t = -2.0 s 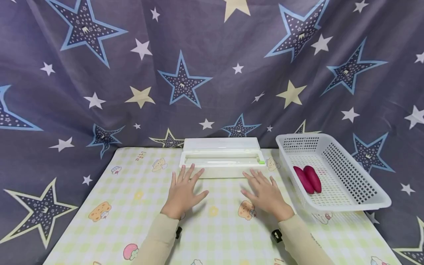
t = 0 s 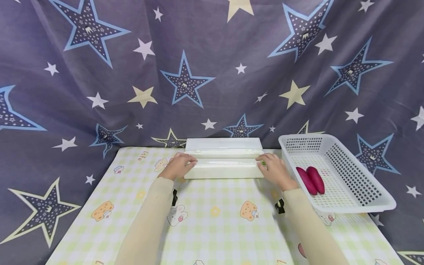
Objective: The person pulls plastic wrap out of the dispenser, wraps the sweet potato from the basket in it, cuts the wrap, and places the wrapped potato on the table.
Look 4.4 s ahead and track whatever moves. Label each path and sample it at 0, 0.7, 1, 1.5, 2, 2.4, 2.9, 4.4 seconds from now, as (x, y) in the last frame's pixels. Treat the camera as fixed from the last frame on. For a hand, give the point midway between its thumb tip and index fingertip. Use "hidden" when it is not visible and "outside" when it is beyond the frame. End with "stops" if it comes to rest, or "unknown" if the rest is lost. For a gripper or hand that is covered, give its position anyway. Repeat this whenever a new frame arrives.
left hand: (192, 161) (191, 162) (192, 161) (192, 160) (191, 159) (191, 158) (190, 155) (187, 148)
right hand: (251, 160) (249, 162) (249, 161) (249, 162) (249, 161) (250, 160) (251, 157) (252, 147)

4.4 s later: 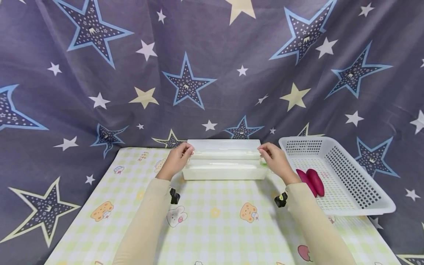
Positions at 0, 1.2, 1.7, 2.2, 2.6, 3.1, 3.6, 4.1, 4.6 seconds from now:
clear plastic wrap sheet: (226, 156) (226, 152) (226, 150) (226, 147) (227, 144) (227, 142) stops
left hand: (188, 148) (186, 144) (183, 141) (181, 136) (180, 131) (178, 127) (176, 124) (175, 122) (175, 126)
right hand: (253, 149) (257, 143) (259, 140) (261, 135) (264, 131) (267, 129) (270, 125) (272, 124) (272, 130)

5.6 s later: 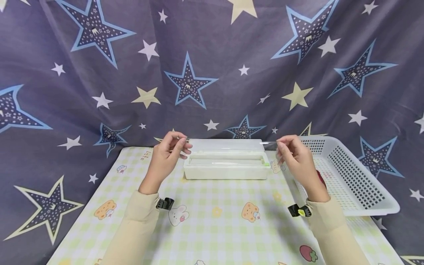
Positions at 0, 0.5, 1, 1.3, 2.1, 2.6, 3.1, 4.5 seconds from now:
clear plastic wrap sheet: (230, 151) (230, 162) (229, 173) (228, 179) (228, 191) (227, 198) (227, 201) (225, 204)
left hand: (181, 140) (183, 150) (184, 164) (184, 172) (187, 193) (187, 205) (187, 210) (190, 187)
right hand: (272, 144) (268, 155) (264, 169) (262, 175) (259, 199) (257, 209) (257, 215) (263, 191)

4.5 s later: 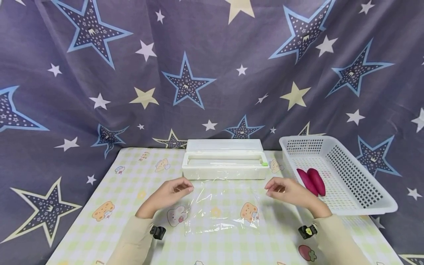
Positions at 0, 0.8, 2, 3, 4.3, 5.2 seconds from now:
purple sweet potato: (317, 182) (317, 182) (317, 182) (317, 182) (310, 165) (286, 159)
left hand: (188, 188) (195, 180) (211, 179) (221, 181) (231, 181) (234, 177)
right hand: (261, 191) (284, 168) (308, 165) (309, 175) (301, 160) (278, 155)

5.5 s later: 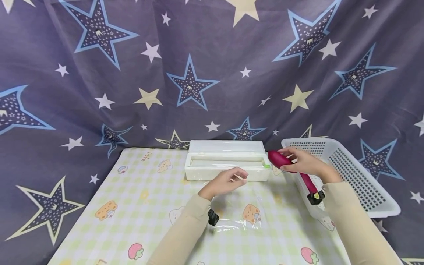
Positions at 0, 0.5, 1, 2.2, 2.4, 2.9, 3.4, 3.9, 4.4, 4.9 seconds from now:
purple sweet potato: (282, 161) (268, 171) (255, 178) (242, 184) (240, 188) (234, 198) (232, 210) (229, 215) stops
left hand: (241, 178) (244, 172) (246, 174) (230, 180) (227, 184) (223, 196) (220, 207) (218, 212) (216, 212) (209, 214)
right hand: (273, 161) (261, 170) (250, 178) (245, 186) (243, 189) (240, 199) (236, 210) (233, 215) (235, 214) (241, 216)

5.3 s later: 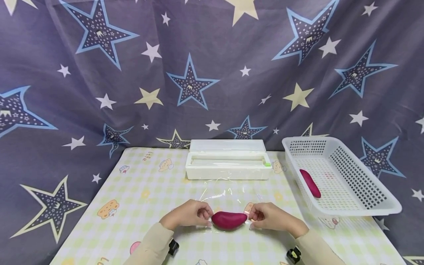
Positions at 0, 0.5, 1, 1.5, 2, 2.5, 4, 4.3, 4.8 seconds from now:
clear plastic wrap sheet: (227, 204) (227, 203) (227, 202) (227, 203) (227, 203) (228, 203) (230, 194) (231, 192) (231, 190)
purple sweet potato: (229, 220) (229, 217) (229, 215) (230, 214) (230, 214) (230, 214) (231, 204) (231, 201) (231, 199)
left hand: (206, 218) (214, 213) (213, 210) (204, 216) (205, 230) (206, 222) (211, 195) (212, 193) (210, 188)
right hand: (245, 221) (238, 216) (238, 212) (245, 216) (248, 230) (248, 224) (243, 203) stops

